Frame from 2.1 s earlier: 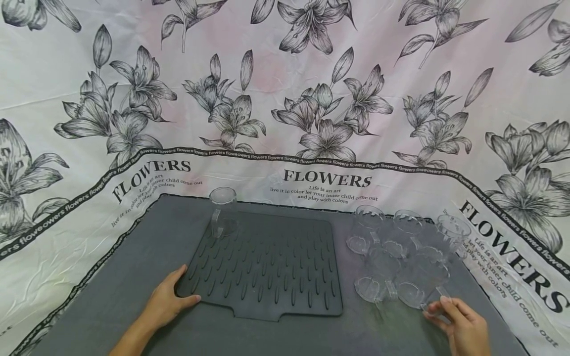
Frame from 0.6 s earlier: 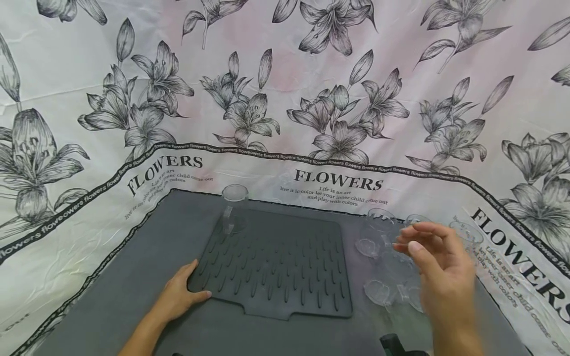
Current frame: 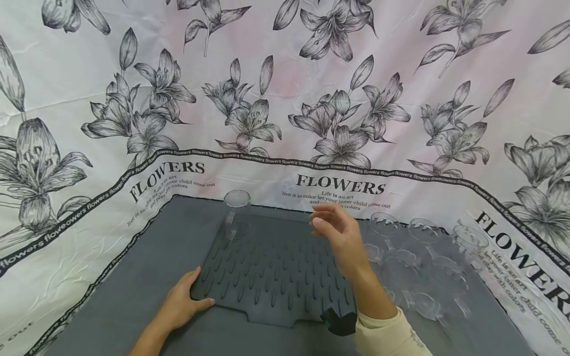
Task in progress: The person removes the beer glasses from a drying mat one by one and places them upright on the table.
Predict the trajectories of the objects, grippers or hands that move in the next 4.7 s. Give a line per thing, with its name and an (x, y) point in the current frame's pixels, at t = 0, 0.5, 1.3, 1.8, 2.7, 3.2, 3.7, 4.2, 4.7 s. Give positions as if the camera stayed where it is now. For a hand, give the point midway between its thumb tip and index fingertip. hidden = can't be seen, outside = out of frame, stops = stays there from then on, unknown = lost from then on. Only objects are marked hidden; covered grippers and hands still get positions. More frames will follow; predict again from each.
clear beer glass with handle: (237, 216) (237, 216) (237, 216) (237, 216) (236, 214) (239, 214) (237, 212) (242, 213) (267, 221)
right hand: (317, 213) (279, 213) (246, 218) (237, 222) (228, 224) (237, 225) (238, 227) (244, 232) (269, 243)

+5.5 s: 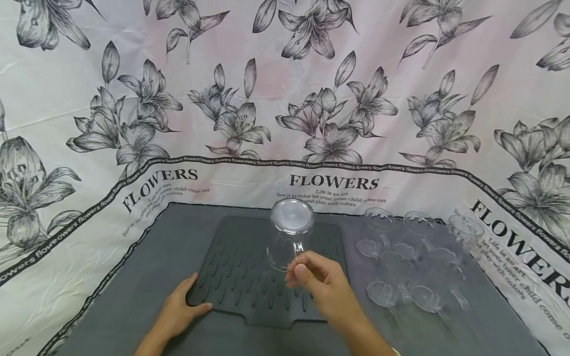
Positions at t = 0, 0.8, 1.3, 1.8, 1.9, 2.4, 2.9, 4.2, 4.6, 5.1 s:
clear beer glass with handle: (290, 235) (347, 222) (358, 220) (355, 219) (353, 219) (336, 232) (333, 239) (310, 254) (303, 251) (301, 245)
right hand: (297, 268) (346, 255) (349, 254) (351, 255) (352, 255) (342, 263) (332, 274) (310, 292) (335, 265) (333, 264)

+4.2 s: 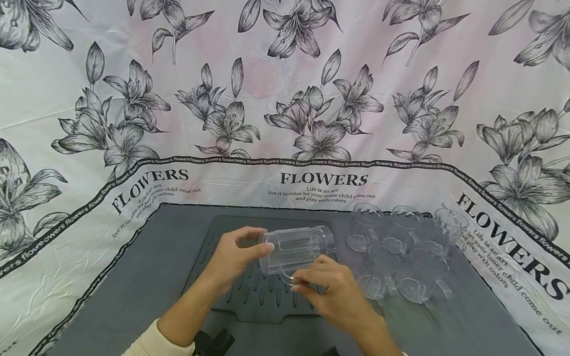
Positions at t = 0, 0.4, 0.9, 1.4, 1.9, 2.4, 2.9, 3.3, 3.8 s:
clear beer glass with handle: (297, 249) (290, 247) (288, 241) (289, 239) (288, 239) (285, 241) (303, 232) (333, 224) (382, 218)
left hand: (275, 237) (268, 238) (264, 240) (269, 247) (275, 255) (281, 257) (268, 251) (246, 245) (229, 245)
right hand: (295, 286) (320, 259) (319, 258) (318, 256) (314, 258) (313, 262) (332, 254) (364, 246) (415, 242)

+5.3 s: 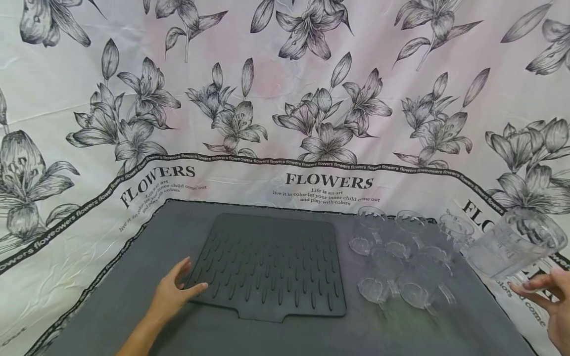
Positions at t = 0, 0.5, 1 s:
clear beer glass with handle: (512, 245) (502, 262) (493, 277)
left hand: (203, 267) (206, 282) (207, 282)

